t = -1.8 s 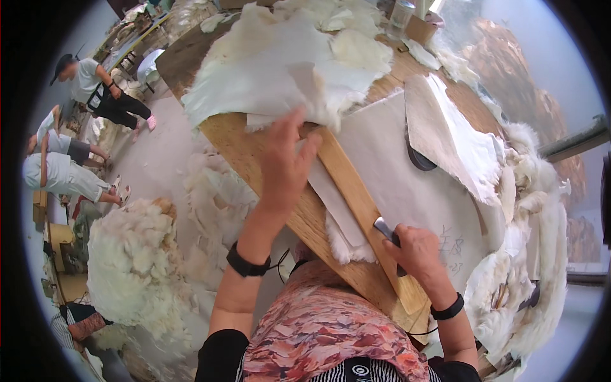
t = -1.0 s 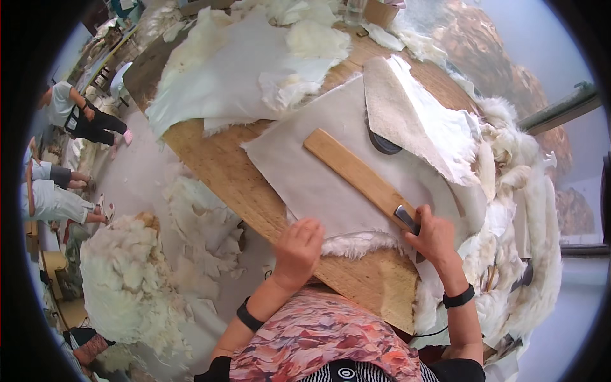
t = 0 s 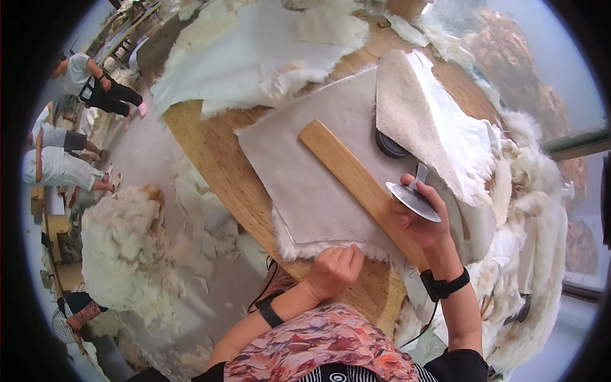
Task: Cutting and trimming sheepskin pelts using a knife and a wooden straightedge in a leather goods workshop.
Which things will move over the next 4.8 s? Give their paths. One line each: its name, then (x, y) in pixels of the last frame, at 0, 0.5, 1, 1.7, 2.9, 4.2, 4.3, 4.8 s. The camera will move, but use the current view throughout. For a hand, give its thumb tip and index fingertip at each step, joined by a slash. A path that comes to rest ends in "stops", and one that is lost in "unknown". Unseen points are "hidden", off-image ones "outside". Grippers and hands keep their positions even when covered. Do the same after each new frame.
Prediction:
half-moon knife: (414, 196) (371, 229) (367, 230) (360, 233) (335, 224) (319, 231) (319, 231) (407, 205)
left hand: (351, 257)/(354, 249) (352, 261)/(354, 254) (352, 262)/(353, 257) (352, 263)/(355, 259) (308, 266)/(303, 260) (298, 257)/(297, 256) (298, 258)/(296, 258) (208, 243)/(206, 239)
right hand: (422, 183)/(408, 179) (364, 238)/(358, 231) (361, 242)/(354, 234) (358, 247)/(350, 239) (327, 233)/(319, 224) (319, 244)/(310, 239) (322, 244)/(312, 239) (403, 189)/(395, 194)

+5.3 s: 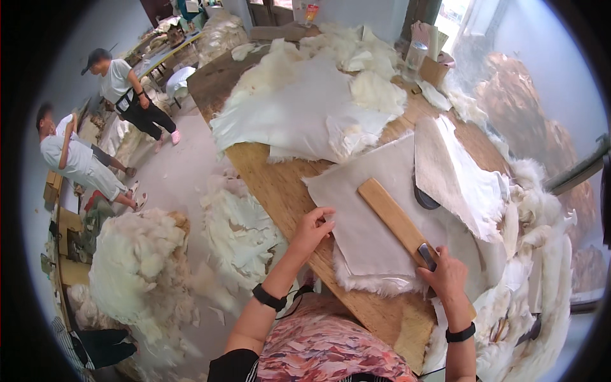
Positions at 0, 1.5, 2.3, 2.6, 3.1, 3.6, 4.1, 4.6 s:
wooden straightedge: (412, 239) (391, 217) stops
half-moon knife: (429, 258) (411, 225) (374, 249) (366, 248) (359, 243) (353, 254) (354, 258) (370, 244)
grey cloth pattern template: (391, 208) (404, 170) stops
white trimmed sheepskin panel: (370, 284) (355, 219) (354, 207) (354, 207) (354, 206) stops
left hand: (333, 227)/(333, 212) (333, 253)/(346, 241) (333, 251)/(344, 243) (331, 251)/(339, 244) (329, 254)/(336, 244) (331, 250)/(335, 244) (332, 247)/(334, 242) (332, 250)/(340, 242)
right hand: (423, 269)/(437, 258) (423, 218)/(405, 215) (369, 245)/(371, 238) (357, 244)/(362, 236) (349, 239)/(355, 229) (346, 253)/(348, 244) (345, 261)/(345, 253) (362, 242)/(363, 234)

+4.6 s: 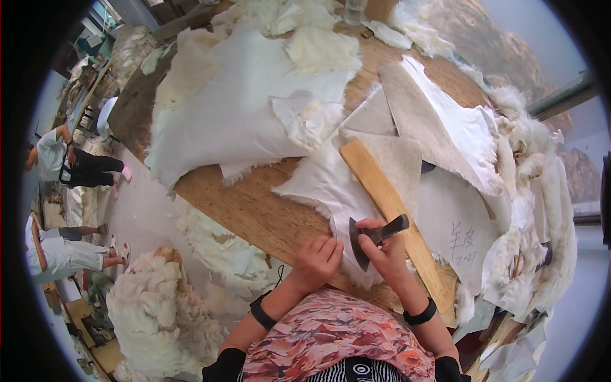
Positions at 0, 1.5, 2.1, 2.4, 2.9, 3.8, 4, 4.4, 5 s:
wooden straightedge: (397, 216) (397, 216) (397, 216) (391, 215) (393, 195) (354, 191) (352, 191) stops
half-moon knife: (372, 236) (354, 216) (416, 198) (417, 231) (425, 215) (376, 196) (371, 195) (369, 163) (321, 164)
white trimmed sheepskin panel: (342, 199) (330, 186) (337, 208) (341, 222) (341, 222) (341, 222) (341, 222) (354, 230) (351, 228)
left hand: (334, 253)/(340, 243) (332, 254)/(332, 248) (320, 223)/(313, 199) (316, 225)/(302, 202) (311, 223)/(296, 202) (300, 220)/(292, 204) (302, 221)/(294, 206) (338, 226)/(334, 216) (287, 200)/(281, 200)
right hand: (364, 237)/(362, 226) (341, 215)/(341, 204) (405, 201)/(416, 213) (406, 237)/(423, 230) (417, 227)/(433, 211) (374, 207)/(380, 186) (367, 206)/(375, 185) (359, 142)/(350, 157) (314, 170)/(305, 166)

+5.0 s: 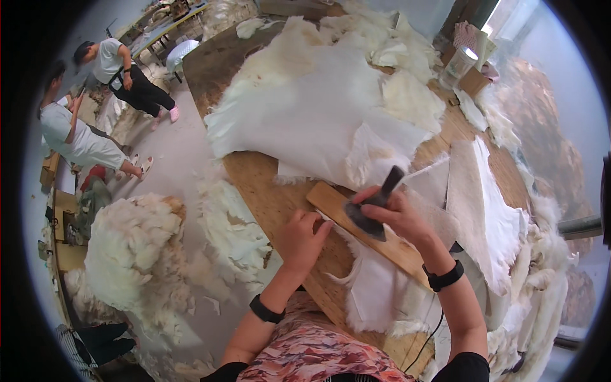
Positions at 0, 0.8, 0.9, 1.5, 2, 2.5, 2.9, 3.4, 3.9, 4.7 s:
half-moon knife: (372, 206) (344, 210) (343, 209) (362, 219) (380, 222) (374, 232) (369, 230) (365, 230) (424, 231) (407, 263)
white trimmed sheepskin panel: (374, 275) (372, 276) (373, 276) (374, 277) (376, 281) (376, 278) (376, 279) (375, 280) (370, 258) (370, 258)
thin white sheepskin strip: hidden hidden hidden (327, 223) (317, 199) stops
left hand: (325, 222)/(319, 219) (319, 226)/(318, 224) (320, 226)/(319, 224) (323, 229)/(321, 229) (324, 248)/(328, 231) (357, 272)/(356, 266) (356, 271)/(354, 268) (353, 271)/(354, 272) (309, 267)/(309, 268) (301, 116)/(302, 106)
right hand: (365, 209)/(357, 202) (339, 223)/(334, 215) (339, 223)/(333, 214) (355, 234)/(350, 226) (370, 230)/(364, 221) (364, 240)/(360, 230) (362, 240)/(356, 229) (360, 241)/(354, 232) (417, 217)/(410, 225) (401, 275)/(418, 258)

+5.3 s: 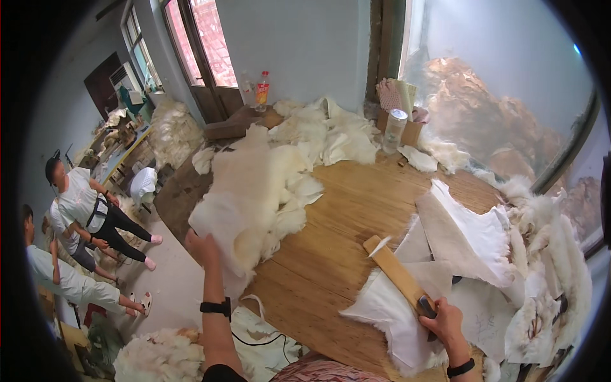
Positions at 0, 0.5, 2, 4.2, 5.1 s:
wooden straightedge: (414, 294) (413, 296) (409, 304) (483, 283) (481, 297)
half-moon knife: (428, 309) (428, 310) (427, 314) (486, 294) (511, 320)
large white sheepskin pelt: (243, 202) (303, 205) stops
cream sheepskin offcut: (301, 196) hidden (354, 190) stops
left hand: (210, 232)/(204, 228) (321, 198)/(321, 184) (332, 161)/(332, 159) (380, 323)/(385, 305) (385, 328)/(387, 310)
right hand: (424, 319)/(438, 306) (421, 322)/(438, 309) (417, 325)/(436, 314) (474, 298)/(484, 295) (530, 288)/(532, 290)

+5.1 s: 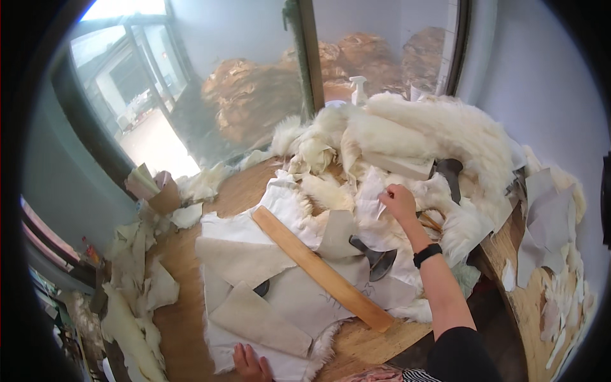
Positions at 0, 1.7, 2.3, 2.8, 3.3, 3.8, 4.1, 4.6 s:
small white fur scrap: (372, 199) (341, 321) (373, 194) (369, 204) (369, 204) hidden hidden hidden
fluffy cream fur scrap: (315, 151) (315, 151) (315, 151) (315, 151) (315, 151) (307, 153) (309, 148) (333, 146)
left hand: (262, 360)/(247, 348) (286, 367)/(267, 353) (279, 370)/(264, 357) stops
right hand: (381, 198)/(389, 194) (370, 291)/(366, 294) (383, 180)/(380, 175) (369, 173)/(371, 173) (372, 168)/(376, 166) (317, 153)/(316, 151) (321, 144)/(319, 147) (352, 137)/(352, 125)

